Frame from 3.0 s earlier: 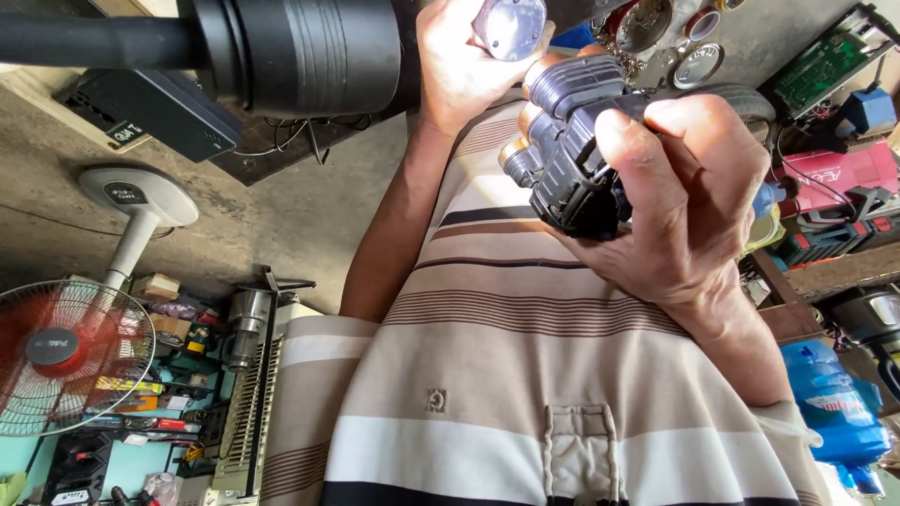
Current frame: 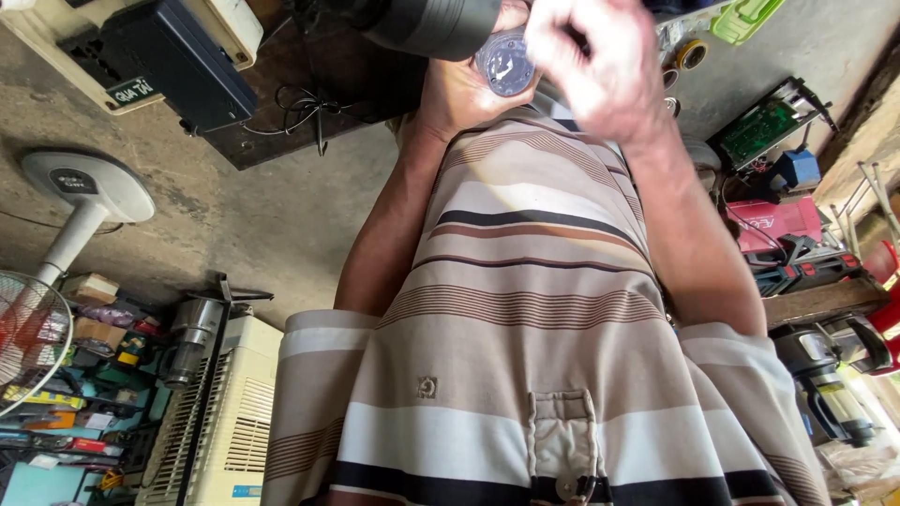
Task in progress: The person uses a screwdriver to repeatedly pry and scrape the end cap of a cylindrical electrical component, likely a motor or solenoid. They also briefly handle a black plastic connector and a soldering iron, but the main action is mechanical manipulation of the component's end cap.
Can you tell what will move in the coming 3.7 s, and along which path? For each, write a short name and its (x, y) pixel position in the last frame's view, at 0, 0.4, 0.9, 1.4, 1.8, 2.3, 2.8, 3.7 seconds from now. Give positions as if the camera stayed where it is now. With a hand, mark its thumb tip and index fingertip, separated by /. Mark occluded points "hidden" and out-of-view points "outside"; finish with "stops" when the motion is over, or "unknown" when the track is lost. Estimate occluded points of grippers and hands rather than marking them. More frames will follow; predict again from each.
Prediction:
left hand: (547, 64)/(524, 29) (530, 59)/(504, 61) (534, 66)/(516, 49) (539, 69)/(522, 45) (522, 63)/(495, 57) (540, 68)/(516, 39) unknown

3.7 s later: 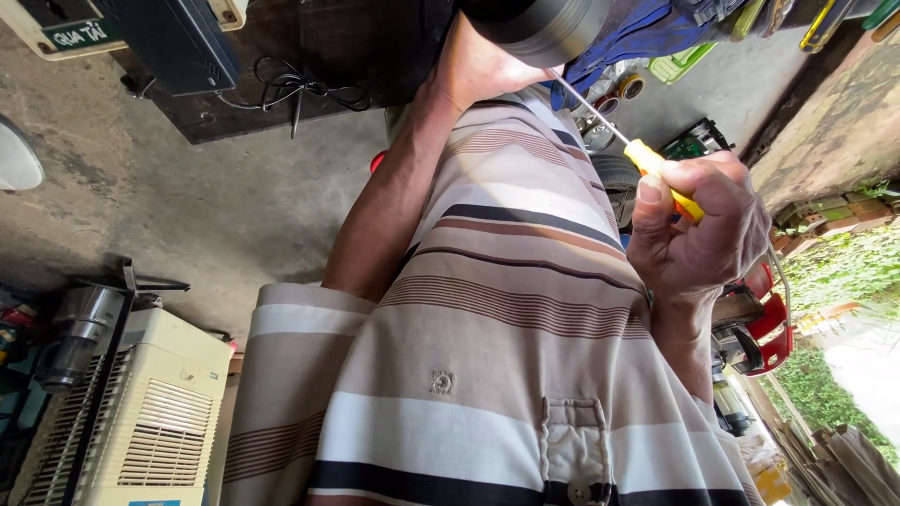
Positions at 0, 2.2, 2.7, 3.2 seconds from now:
small yellow-handled screwdriver: (640, 155) (609, 125) (600, 129) (606, 132)
right hand: (657, 183)/(676, 176) (589, 168)/(636, 142) (600, 151)/(628, 150) (573, 158)/(642, 147)

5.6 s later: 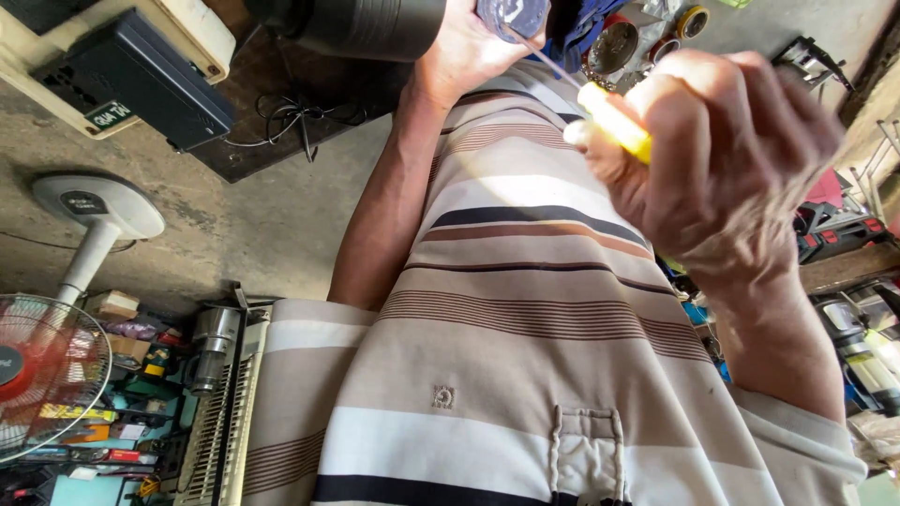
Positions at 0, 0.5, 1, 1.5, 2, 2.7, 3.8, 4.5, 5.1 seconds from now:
black cylindrical battery pack: (513, 14) (537, 10) outside outside outside (530, 23) (523, 18) (521, 16) (538, 23)
small yellow-handled screwdriver: (596, 101) (639, 97) (590, 94) (592, 104) (570, 114) (575, 108) (564, 98) (564, 92) (567, 82)
left hand: (546, 29)/(528, 8) (518, 30)/outside (537, 3)/outside outside unknown
right hand: (585, 124)/(658, 116) (644, 108)/(654, 101) (592, 110)/(606, 97) (589, 114)/(605, 100) (567, 127)/(581, 113) (575, 117)/(589, 106) (564, 101)/(562, 106) (560, 90)/(556, 85) (578, 92)/(575, 88)

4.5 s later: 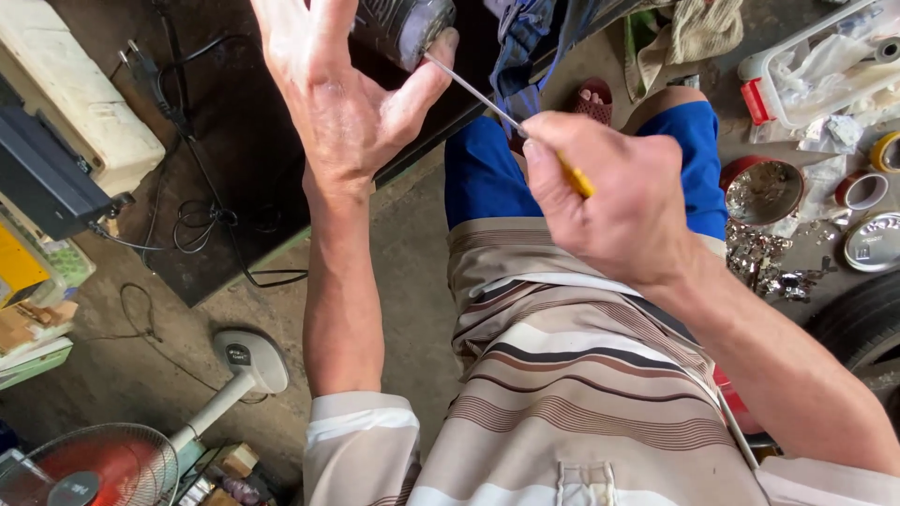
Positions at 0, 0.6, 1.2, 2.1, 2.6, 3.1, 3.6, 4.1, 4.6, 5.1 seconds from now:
black cylindrical battery pack: (402, 25) (401, 11) (403, 17) (392, 17) (395, 16) (391, 7) (393, 12) outside outside outside
black and copper headlamp with blue strap: (532, 45) (532, 45) (532, 45) (532, 45) (532, 45) (532, 45) (532, 45) (532, 45) (532, 45) outside
small yellow-handled screwdriver: (541, 146) (504, 105) (482, 106) (511, 126) (506, 122) (565, 156) (554, 111) (603, 133) outside outside
left hand: (449, 32)/outside (454, 31)/outside (454, 17)/outside (447, 69)/outside (449, 67)/outside (450, 63)/outside (448, 65)/outside (425, 49)/outside (413, 36)/outside (434, 54)/outside
right hand: (529, 142)/(523, 137) (548, 129)/(517, 108) (531, 144)/(498, 114) (537, 154)/(534, 130) (540, 148)/(522, 131) (543, 161)/(561, 127) (585, 125)/(575, 123) (583, 128)/(580, 110) outside outside

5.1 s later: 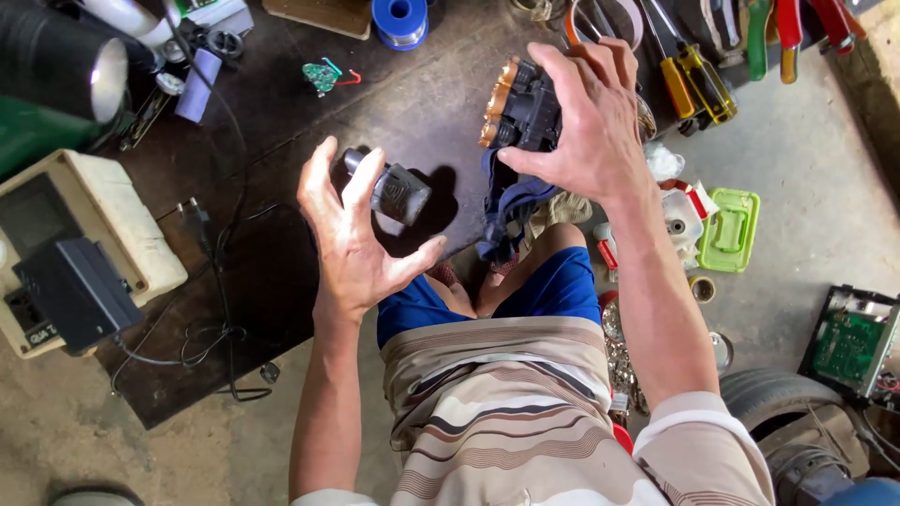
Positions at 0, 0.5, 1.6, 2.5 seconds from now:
black and copper headlamp with blue strap: (523, 110) (550, 257) (510, 316) (483, 348)
left hand: (443, 234)/(380, 158) (503, 306)/(503, 235) (513, 347)/(503, 309) (481, 417)/(455, 335)
right hand: (503, 160)/(537, 51) (580, 272)/(553, 228) (535, 320)/(517, 294) (534, 338)/(483, 307)

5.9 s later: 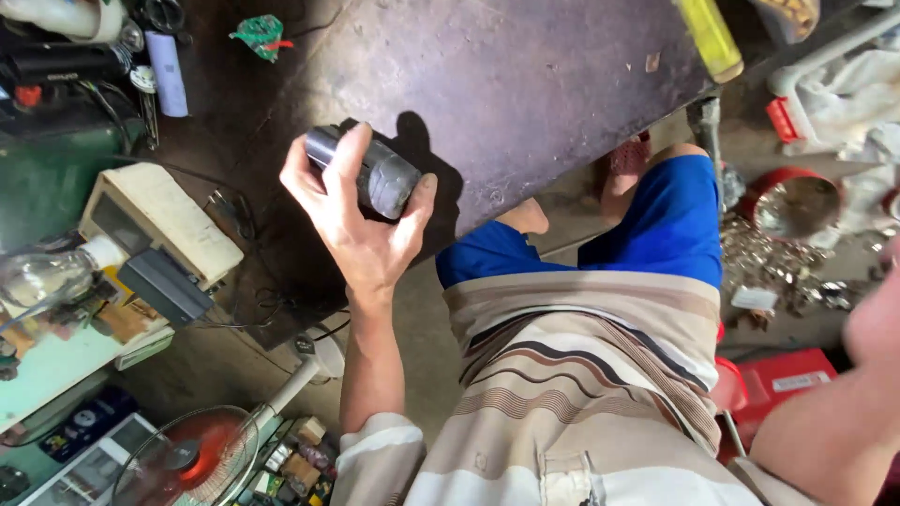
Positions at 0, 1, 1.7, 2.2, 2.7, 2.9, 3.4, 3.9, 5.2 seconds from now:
black cylindrical battery pack: (368, 171) (403, 186) (399, 190) (396, 190) (397, 194) (395, 198) (395, 205) (398, 206) (412, 203)
long screwdriver with translucent yellow handle: hidden (595, 285) (573, 274) (571, 291) (578, 283) (556, 247) (571, 275) (576, 271) (608, 291)
left hand: (424, 173)/(364, 132) (447, 196)/(409, 161) (444, 198)/(401, 160) (441, 192)/(393, 154) (444, 186)/(393, 155) (440, 191)/(388, 154) (439, 194)/(382, 160) (444, 197)/(375, 151) (435, 218)/(385, 161)
right hand: (873, 276)/(873, 263) (580, 273)/(598, 265) (588, 274)/(580, 262) (565, 306)/(589, 269) (568, 300)/(601, 272) (576, 266)/(595, 265) (554, 298)/(597, 262) (558, 269)/(591, 260) (607, 296)/(629, 291)

